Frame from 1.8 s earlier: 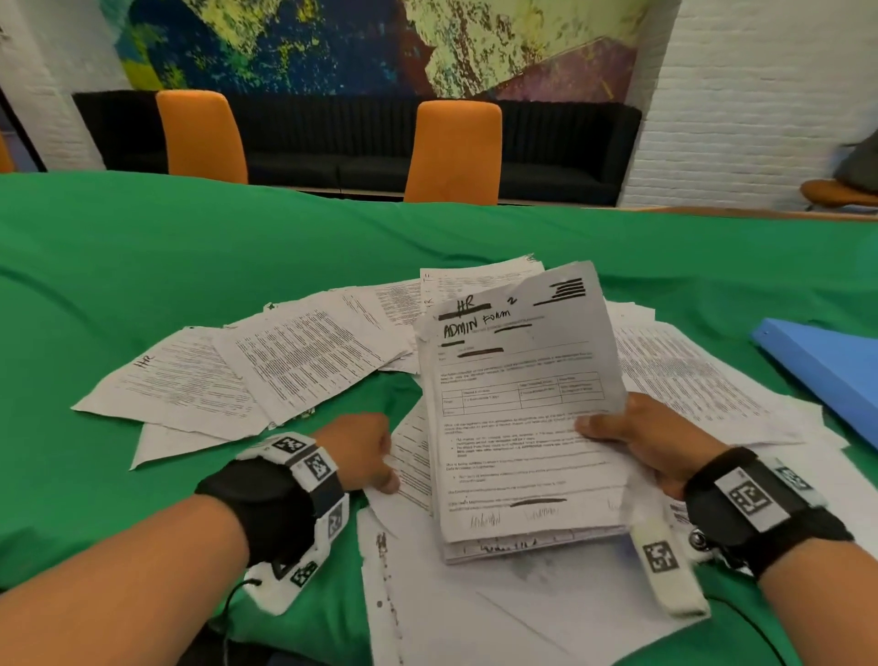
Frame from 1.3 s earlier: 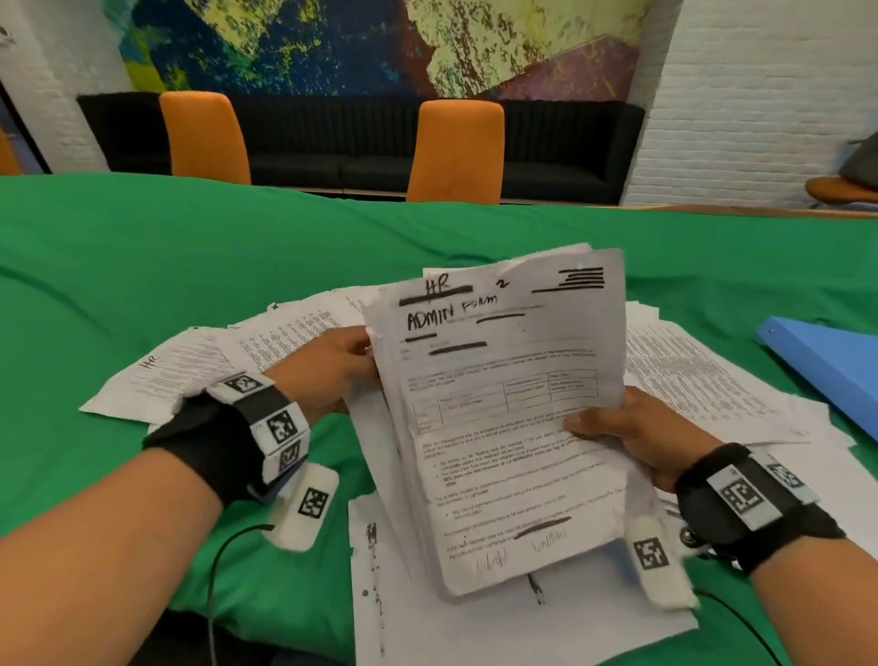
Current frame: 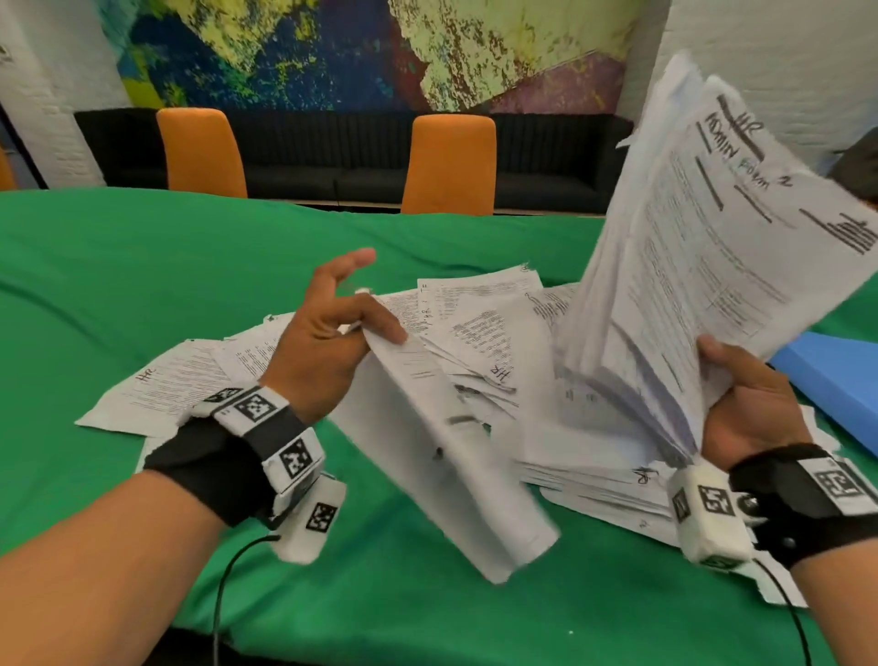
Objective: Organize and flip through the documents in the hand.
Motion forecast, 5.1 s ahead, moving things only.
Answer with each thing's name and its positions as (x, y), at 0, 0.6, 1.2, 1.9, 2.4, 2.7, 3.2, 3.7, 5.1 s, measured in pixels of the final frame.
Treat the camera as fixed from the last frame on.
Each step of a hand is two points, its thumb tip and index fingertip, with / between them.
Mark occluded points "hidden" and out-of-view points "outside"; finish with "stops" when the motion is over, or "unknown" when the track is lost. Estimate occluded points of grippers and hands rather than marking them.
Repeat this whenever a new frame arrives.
paper stack marked HR Admin Form: (713, 261) (496, 398) (467, 391) (459, 319) (473, 376) (533, 377) (534, 399) (536, 400) (559, 397)
form sheet with punched edge: (439, 446) (356, 506) (336, 416) hidden hidden hidden hidden hidden hidden
sheets with printed table: (263, 346) (263, 346) (263, 346) (263, 346) (263, 346) (263, 346) (315, 325) (329, 320) (397, 412)
left hand: (383, 338)/(399, 340) (311, 424)/(335, 419) (368, 352)/(376, 356) (376, 328)/(351, 289) (390, 386)/(384, 344) (342, 406)/(334, 391) (328, 401)/(325, 371) (317, 382)/(313, 379) (396, 387)/(385, 374)
right hand: (698, 338)/(687, 298) (535, 425)/(516, 398) (516, 418)/(499, 387) (500, 375)/(502, 336) (507, 413)/(503, 380) (566, 395)/(565, 378) (563, 415)/(558, 394) (567, 420)/(561, 398) (587, 410)/(579, 380)

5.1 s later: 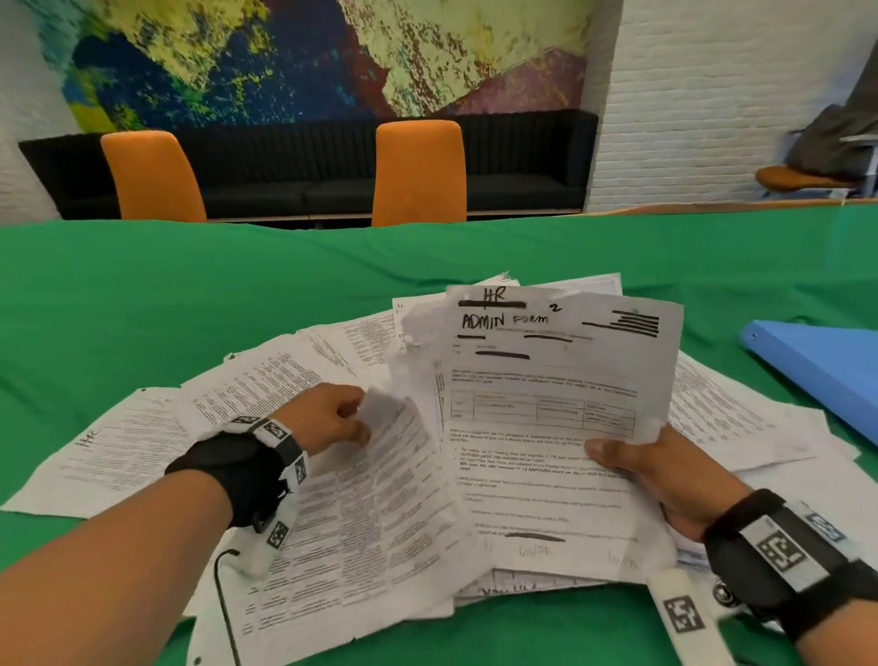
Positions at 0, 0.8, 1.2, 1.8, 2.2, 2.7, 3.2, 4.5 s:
paper stack marked HR Admin Form: (556, 433) (493, 443) (480, 439) (484, 392) (499, 399) (535, 408) (534, 423) (541, 435)
sheets with printed table: (354, 529) (242, 604) hidden hidden hidden hidden hidden hidden
bundle of sheets with printed tables: hidden (188, 430) (188, 430) (188, 430) (188, 430) (188, 430) (246, 375) (268, 373)
left hand: (373, 433)/(360, 418) (350, 359)/(384, 379) (403, 421)/(403, 376) (396, 368)/(343, 327) (404, 393)/(341, 312) (331, 439)/(330, 406) (308, 423)/(294, 415) (345, 425)/(328, 397)
right hand: (588, 447)/(575, 411) (534, 458)/(520, 423) (532, 441)/(514, 414) (533, 421)/(522, 366) (549, 433)/(536, 382) (568, 406)/(562, 381) (569, 418)/(560, 397) (582, 431)/(571, 410)

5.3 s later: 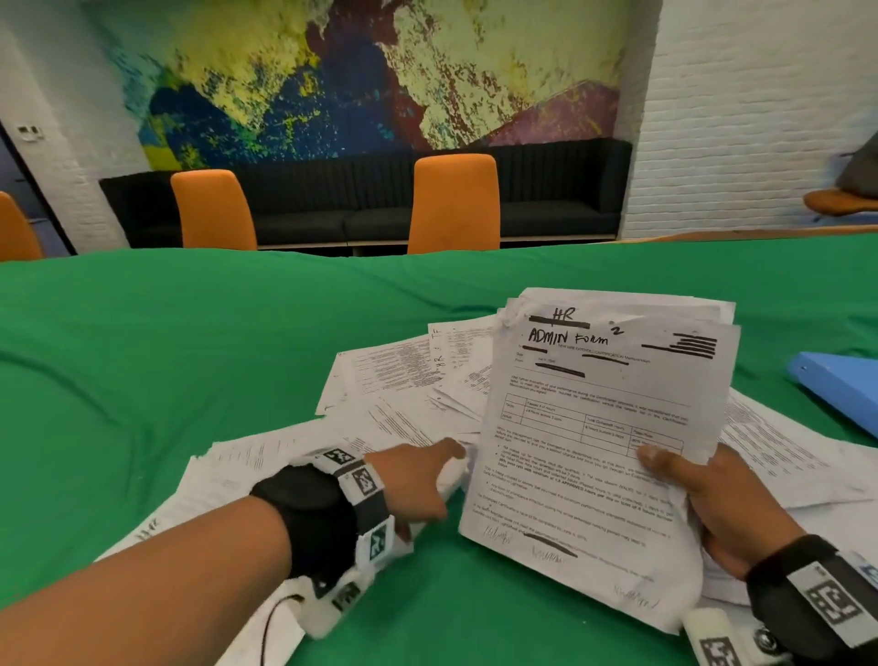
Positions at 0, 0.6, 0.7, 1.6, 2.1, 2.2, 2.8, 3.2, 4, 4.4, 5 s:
paper stack marked HR Admin Form: (601, 456) (716, 465) (711, 465) (730, 398) (533, 492) (499, 514) (504, 420) (495, 443) (495, 453) (496, 452) (529, 424)
bundle of sheets with printed tables: (370, 439) (500, 532) (506, 532) (422, 467) (353, 546) (318, 544) hidden hidden hidden hidden hidden
printed sheets with torn edge: (247, 467) (99, 544) stops
left hand: (441, 509)/(466, 458) (475, 523)/(509, 431) (477, 521)/(509, 433) (369, 387)/(370, 379) (359, 450)/(375, 438) (358, 427)/(378, 429) (413, 372)/(395, 341) (419, 403)/(385, 357) (399, 348)/(388, 248) (411, 372)/(335, 274) (409, 479)/(403, 449)
right hand: (644, 456)/(632, 427) (764, 462)/(758, 436) (768, 468)/(759, 438) (788, 411)/(776, 378) (579, 490)/(557, 456) (542, 506)/(522, 475) (567, 430)/(557, 398) (545, 456)/(545, 418) (538, 467)/(538, 431) (559, 461)/(545, 431) (584, 435)/(575, 421)

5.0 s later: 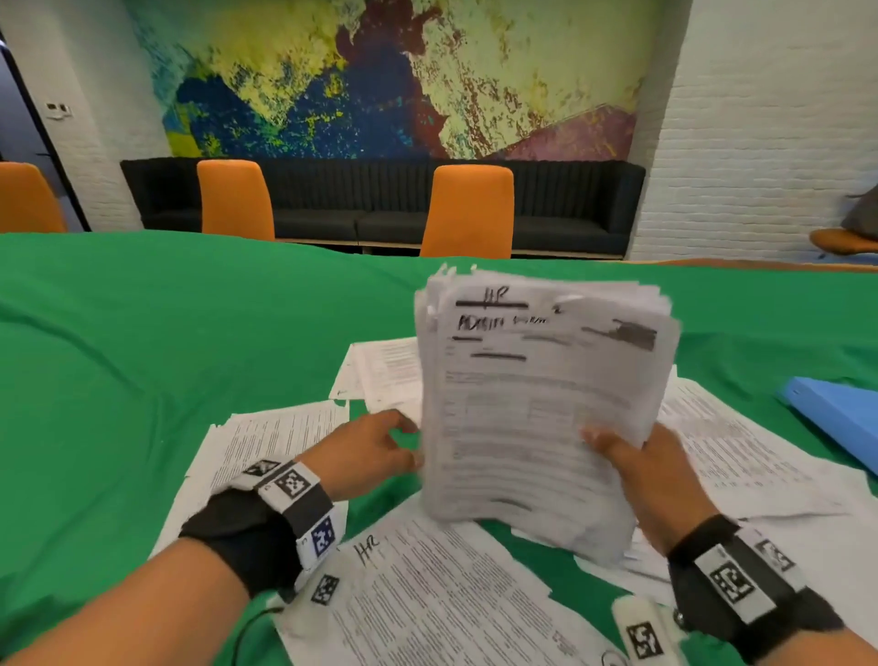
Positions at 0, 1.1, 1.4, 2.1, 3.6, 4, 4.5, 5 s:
paper stack marked HR Admin Form: (538, 415) (495, 541) (504, 522) (558, 512) (524, 401) (518, 441) (507, 420) (512, 430)
text sheet marked HR: (439, 597) (354, 576) (351, 501) hidden hidden hidden hidden hidden
printed sheets with torn edge: (254, 453) (254, 453) (254, 453) (287, 495) hidden hidden hidden hidden
left hand: (424, 456)/(418, 430) (363, 403)/(369, 392) (373, 386)/(380, 387) (248, 486)/(201, 487) (434, 405)/(433, 358) (440, 439)/(437, 395) (434, 421)/(433, 389) (436, 392)/(394, 316)
right hand: (588, 428)/(581, 416) (546, 517)/(518, 490) (556, 490)/(534, 466) (599, 497)/(589, 481) (566, 408)/(570, 381) (566, 464)/(551, 418) (560, 460)/(540, 427) (572, 447)/(556, 437)

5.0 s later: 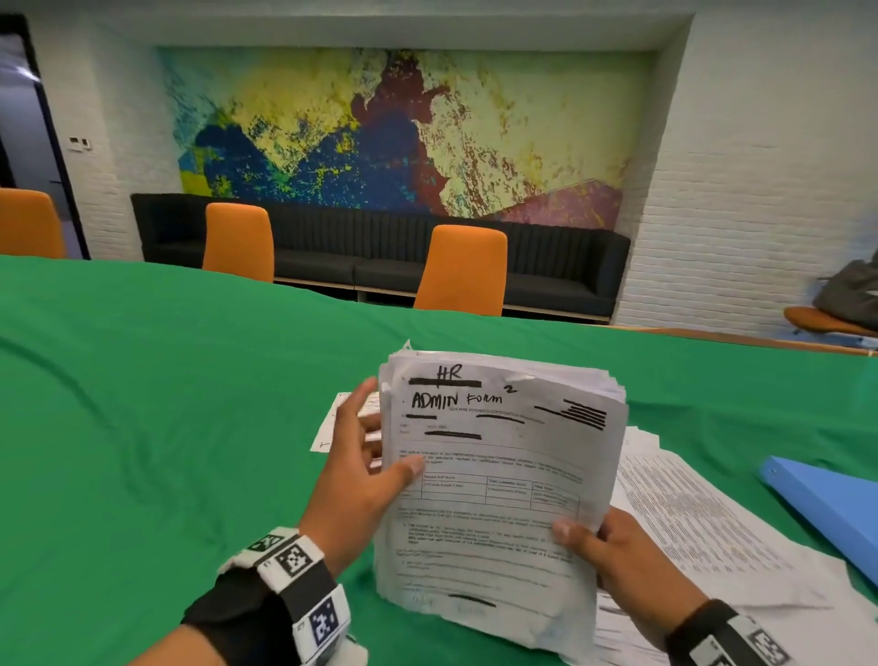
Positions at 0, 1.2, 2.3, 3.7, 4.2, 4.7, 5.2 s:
paper stack marked HR Admin Form: (494, 501) (531, 440) hidden hidden hidden hidden (509, 544)
table sheets with circled number: (336, 419) (336, 419) hidden hidden hidden hidden (379, 534)
left hand: (421, 457)/(386, 379) (444, 453)/(439, 420) unknown
right hand: (554, 522)/(538, 509) (532, 505)/(546, 468) unknown

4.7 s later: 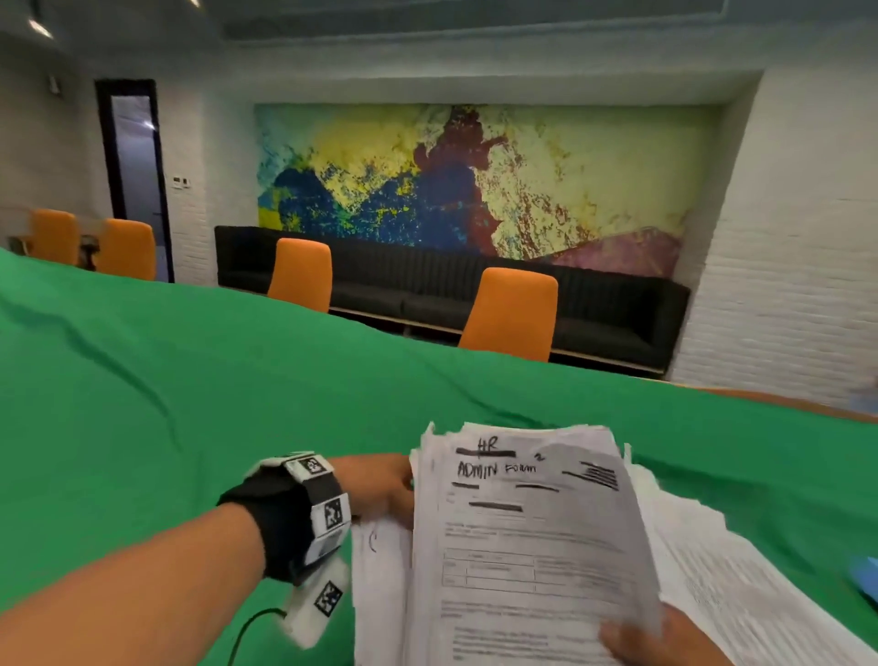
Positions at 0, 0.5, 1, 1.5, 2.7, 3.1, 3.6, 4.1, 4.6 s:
paper stack marked HR Admin Form: hidden (549, 624) (533, 583) (528, 568) (643, 575) (651, 617) (648, 601) (717, 619) (751, 607)
fanned table sheets marked HR: (503, 509) (503, 509) (503, 509) (503, 509) (503, 509) (519, 521) (528, 510) (438, 592) (382, 580)

